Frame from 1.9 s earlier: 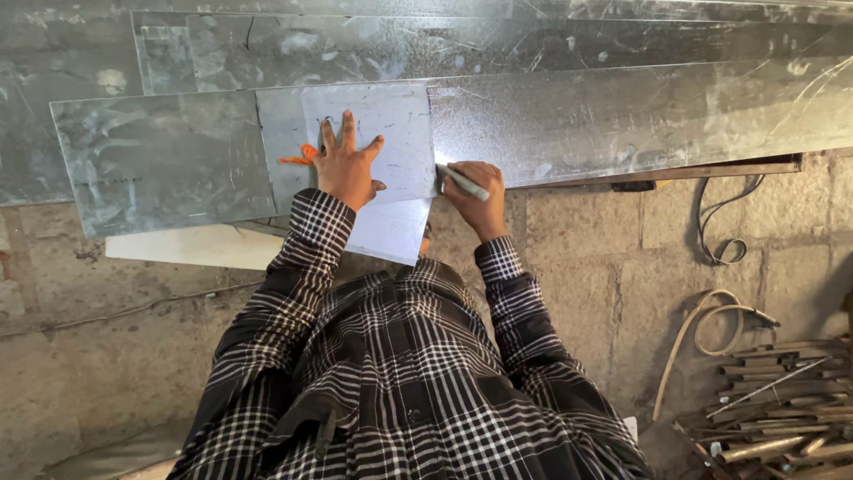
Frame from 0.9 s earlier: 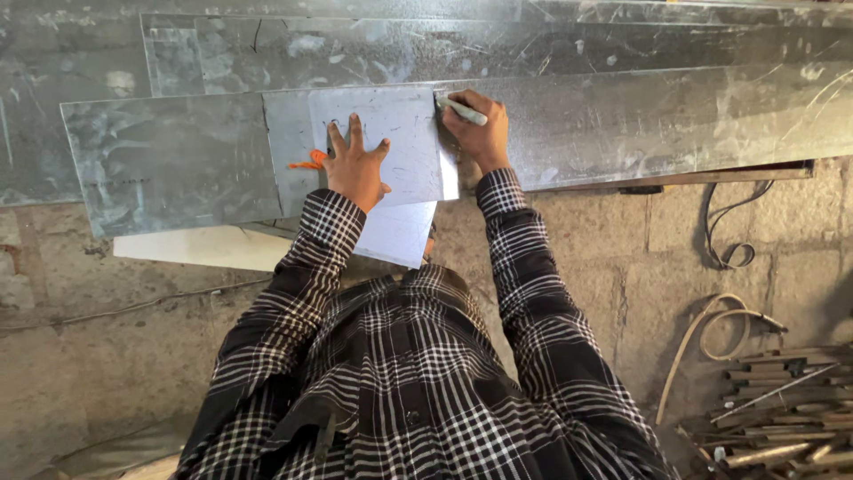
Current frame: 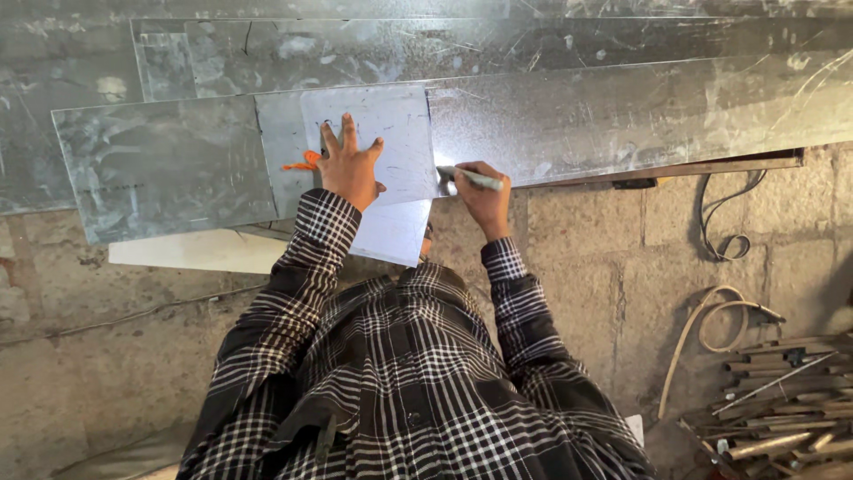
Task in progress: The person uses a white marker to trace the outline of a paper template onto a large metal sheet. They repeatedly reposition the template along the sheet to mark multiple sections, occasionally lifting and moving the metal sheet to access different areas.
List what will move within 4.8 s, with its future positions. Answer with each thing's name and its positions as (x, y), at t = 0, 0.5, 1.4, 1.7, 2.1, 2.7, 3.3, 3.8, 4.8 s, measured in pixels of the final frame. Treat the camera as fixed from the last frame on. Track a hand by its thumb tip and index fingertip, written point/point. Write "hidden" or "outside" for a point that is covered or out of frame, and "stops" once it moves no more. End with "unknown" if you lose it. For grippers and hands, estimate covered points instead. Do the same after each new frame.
white marker pen: (476, 177) (460, 195) (436, 215) (399, 219) (537, 257) (514, 236) (496, 220) (508, 211) (512, 210)
pale rectangular template: (346, 145) (346, 145) (267, 190) (227, 181) (233, 198) (361, 212) (406, 182) (413, 179) (418, 176)
long galvanized metal strip: (500, 132) (500, 132) (414, 181) (400, 183) (526, 161) stops
small orange tool: (304, 163) (295, 165) (221, 264) (113, 258) (161, 218) (304, 235) (277, 212) (289, 206) (294, 202)
left hand: (381, 191)/(379, 142) (373, 192)/(370, 143) (189, 244)/(198, 247) (125, 231)/(113, 244) (257, 215)/(229, 176) (384, 209)/(359, 176) (352, 251)/(332, 193) (357, 247)/(336, 189) (361, 242)/(343, 186)
right hand: (456, 170)/(459, 165) (443, 193)/(445, 184) (435, 222)/(428, 216) (400, 229)/(392, 221) (496, 266)/(492, 252) (620, 312)/(623, 302) (481, 235)/(487, 215) (493, 230)/(496, 201) (495, 229)/(501, 206)

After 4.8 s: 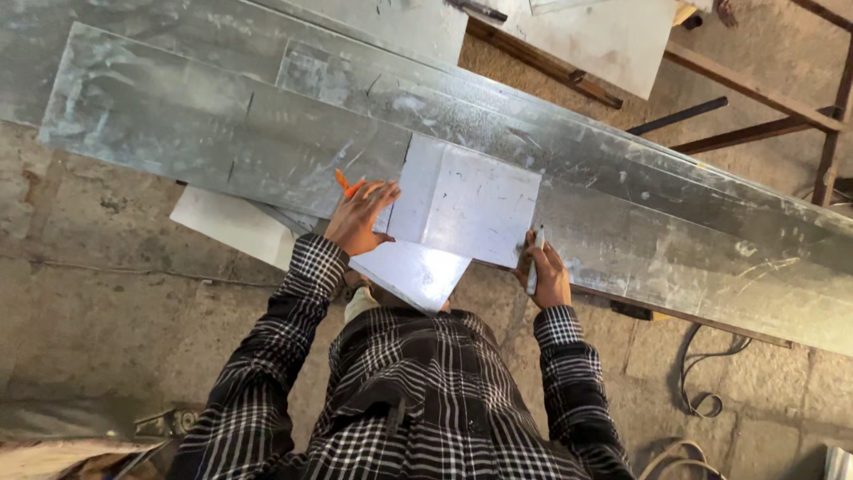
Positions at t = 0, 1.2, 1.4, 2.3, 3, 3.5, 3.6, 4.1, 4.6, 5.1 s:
white marker pen: (536, 257) (549, 212) (531, 233) (577, 251) (560, 245) (560, 240) (559, 244) (557, 248) (558, 250) (564, 249)
pale rectangular template: (467, 200) (436, 175) (436, 175) (450, 182) (494, 186) stops
small orange tool: (349, 185) (400, 165) (402, 165) (393, 172) (418, 170) (369, 176) (370, 175) (377, 173) stops
left hand: (393, 241)/(398, 186) (454, 219)/(468, 178) (455, 219)/(470, 179) (456, 224)/(464, 177) (467, 231)/(483, 181) (409, 227)/(417, 172) (408, 227)/(418, 173) (414, 226)/(424, 178) stops
right hand: (515, 270)/(528, 250) (530, 199)/(531, 197) (520, 222)/(523, 219) (565, 236)/(575, 223) (538, 251)/(552, 234) (539, 253)/(550, 232) (540, 253)/(550, 234) (539, 255)/(549, 237) (546, 251)/(549, 226) (549, 253)/(553, 229)

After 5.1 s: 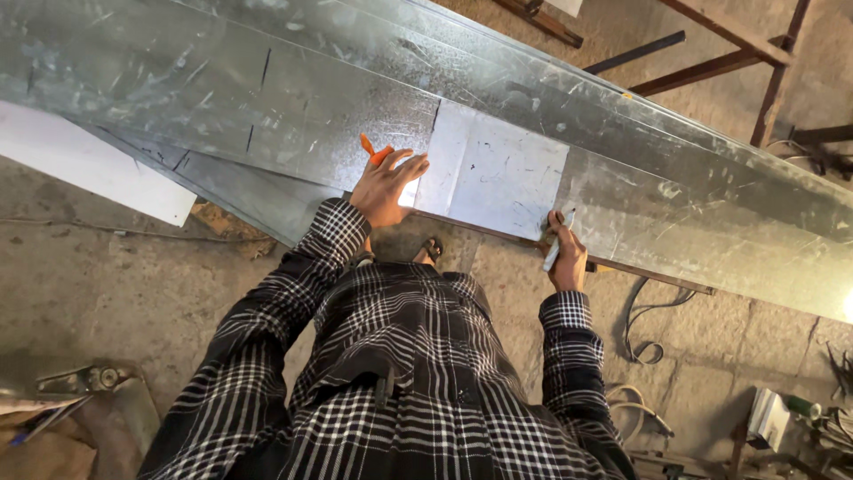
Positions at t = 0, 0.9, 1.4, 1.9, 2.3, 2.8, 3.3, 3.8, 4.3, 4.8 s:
white marker pen: (558, 240) (570, 179) (560, 160) (553, 219) (549, 220) (565, 234) (538, 235) (471, 224) (479, 221) (532, 247)
pale rectangular template: (490, 171) (481, 153) (481, 153) (481, 153) (481, 153) (481, 153) (481, 153) (363, 144) (313, 131) (467, 188)
long galvanized metal strip: (413, 137) (413, 137) (413, 137) (413, 137) (413, 137) (413, 137) (537, 183) (502, 177) (479, 173) (440, 137)
small orange tool: (376, 152) (425, 148) (419, 152) (421, 151) (420, 150) (413, 151) (396, 221) (291, 223) (222, 126) (410, 190)
left hand: (413, 213)/(425, 160) (475, 208)/(490, 161) (475, 202)/(487, 160) (477, 200)/(488, 159) (478, 200)/(488, 159) (472, 187)/(473, 149) (389, 184)/(383, 180) (279, 187)/(279, 192) (317, 152)/(300, 109) (481, 239)/(477, 188)
right hand: (543, 243)/(549, 219) (564, 167)/(564, 162) (548, 152)/(552, 146) (541, 210)/(543, 203) (537, 212)/(538, 207) (549, 220)/(553, 211) (533, 236)/(532, 227) (469, 225)/(466, 217) (455, 229)/(470, 208) (509, 259)/(522, 237)

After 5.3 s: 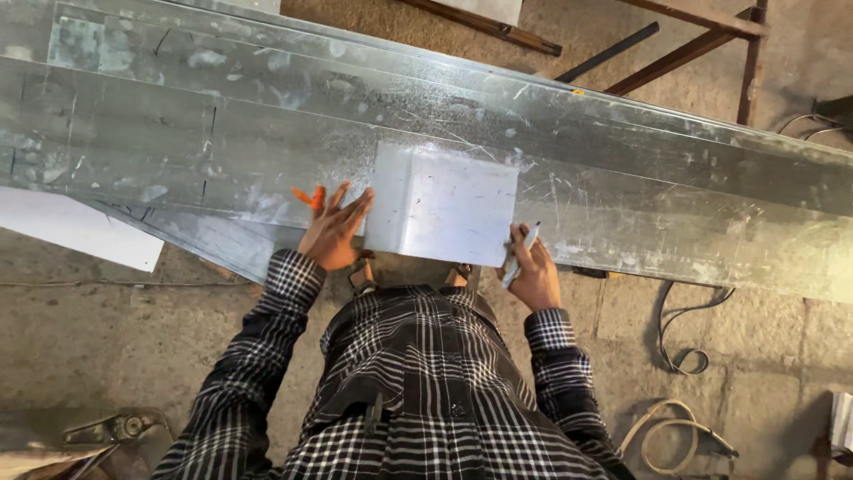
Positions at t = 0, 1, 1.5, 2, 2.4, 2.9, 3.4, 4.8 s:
white marker pen: (521, 255) (528, 243) (533, 243) (526, 173) (522, 169) (523, 233) (518, 244) (536, 168)
pale rectangular template: (441, 203) (449, 189) (455, 186) (417, 177) stops
small orange tool: (311, 199) (320, 190) (326, 183) (386, 174) (388, 174) stops
left hand: (350, 238)/(371, 192) (380, 244)/(372, 180) (382, 240)/(376, 174) (443, 226)/(452, 180) (445, 224)/(457, 181) stops
right hand: (500, 262)/(513, 225) (503, 259)/(517, 215) (507, 257)/(525, 217) (515, 165)/(516, 161) (507, 162)/(513, 156) (510, 223)/(513, 216) (502, 239)/(505, 233) (523, 163)/(528, 160)

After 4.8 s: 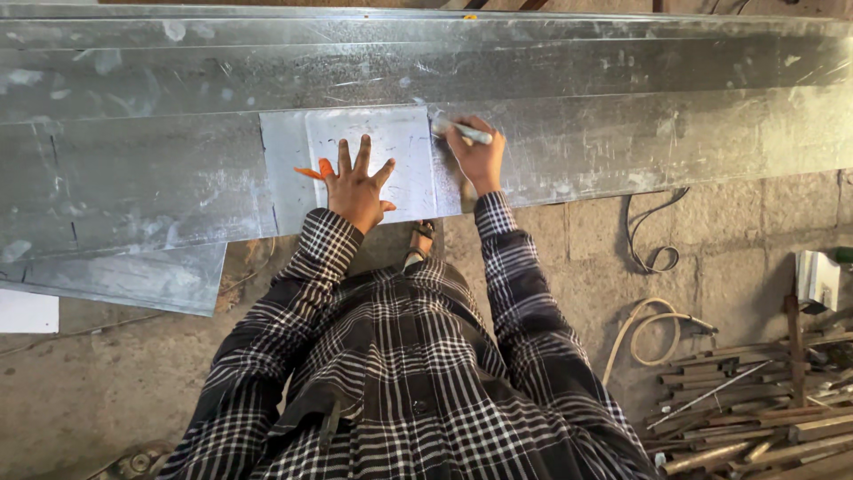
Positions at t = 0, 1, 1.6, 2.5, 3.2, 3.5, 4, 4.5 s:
white marker pen: (467, 131) (474, 202) (476, 209) (489, 208) (452, 225) (434, 215) (471, 208) (483, 201)
pale rectangular template: (348, 168) (348, 168) (348, 168) (343, 164) (372, 197) (349, 183) (374, 172) (378, 168)
small orange tool: (319, 171) (319, 170) (319, 174) (259, 190) (244, 231) (214, 220) (241, 201) (251, 198)
left hand: (392, 209)/(392, 161) (392, 208)/(393, 162) (392, 207)/(391, 161) (359, 211)/(339, 163) (330, 266)/(311, 208) (288, 255)/(267, 201) (309, 242)/(284, 182) (326, 243)/(302, 177)
right hand: (451, 129)/(456, 124) (456, 193)/(459, 187) (451, 202)/(452, 194) (475, 199)/(481, 175) (431, 249)/(440, 217) (419, 241)/(425, 207) (457, 229)/(456, 201) (463, 204)/(479, 171)

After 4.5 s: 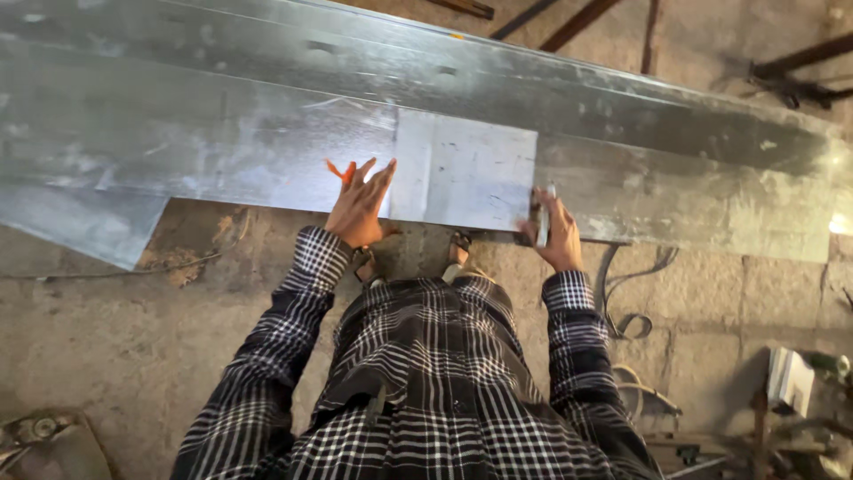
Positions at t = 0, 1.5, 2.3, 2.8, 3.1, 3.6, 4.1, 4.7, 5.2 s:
white marker pen: (545, 217) (510, 146) (514, 216) (503, 215) (511, 216) (506, 226) (513, 146) (531, 186) (517, 243)
pale rectangular template: (462, 169) (405, 157) (405, 157) (405, 157) (405, 157) (405, 157) (405, 157) (405, 157) (400, 181)
long galvanized metal strip: (346, 147) (346, 147) (346, 147) (346, 147) (346, 147) (346, 147) (346, 147) (346, 147) (306, 163)
small orange tool: (343, 172) (374, 155) (375, 156) (375, 153) (376, 155) (375, 153) (377, 153) (345, 171) (349, 248)
left hand: (395, 227)/(395, 163) (435, 204)/(444, 151) (433, 197)/(444, 152) (430, 189)/(445, 148) (434, 195)/(445, 151) (439, 200)/(446, 149) (438, 201)/(446, 148) (412, 191)/(399, 150) (329, 215)/(333, 221)
right hand: (527, 217)/(546, 191) (499, 142)/(504, 133) (498, 203)/(499, 199) (487, 202)/(491, 199) (494, 204)/(495, 200) (489, 210)/(492, 207) (503, 139)/(504, 136) (515, 176)/(521, 156) (513, 244)/(510, 231)

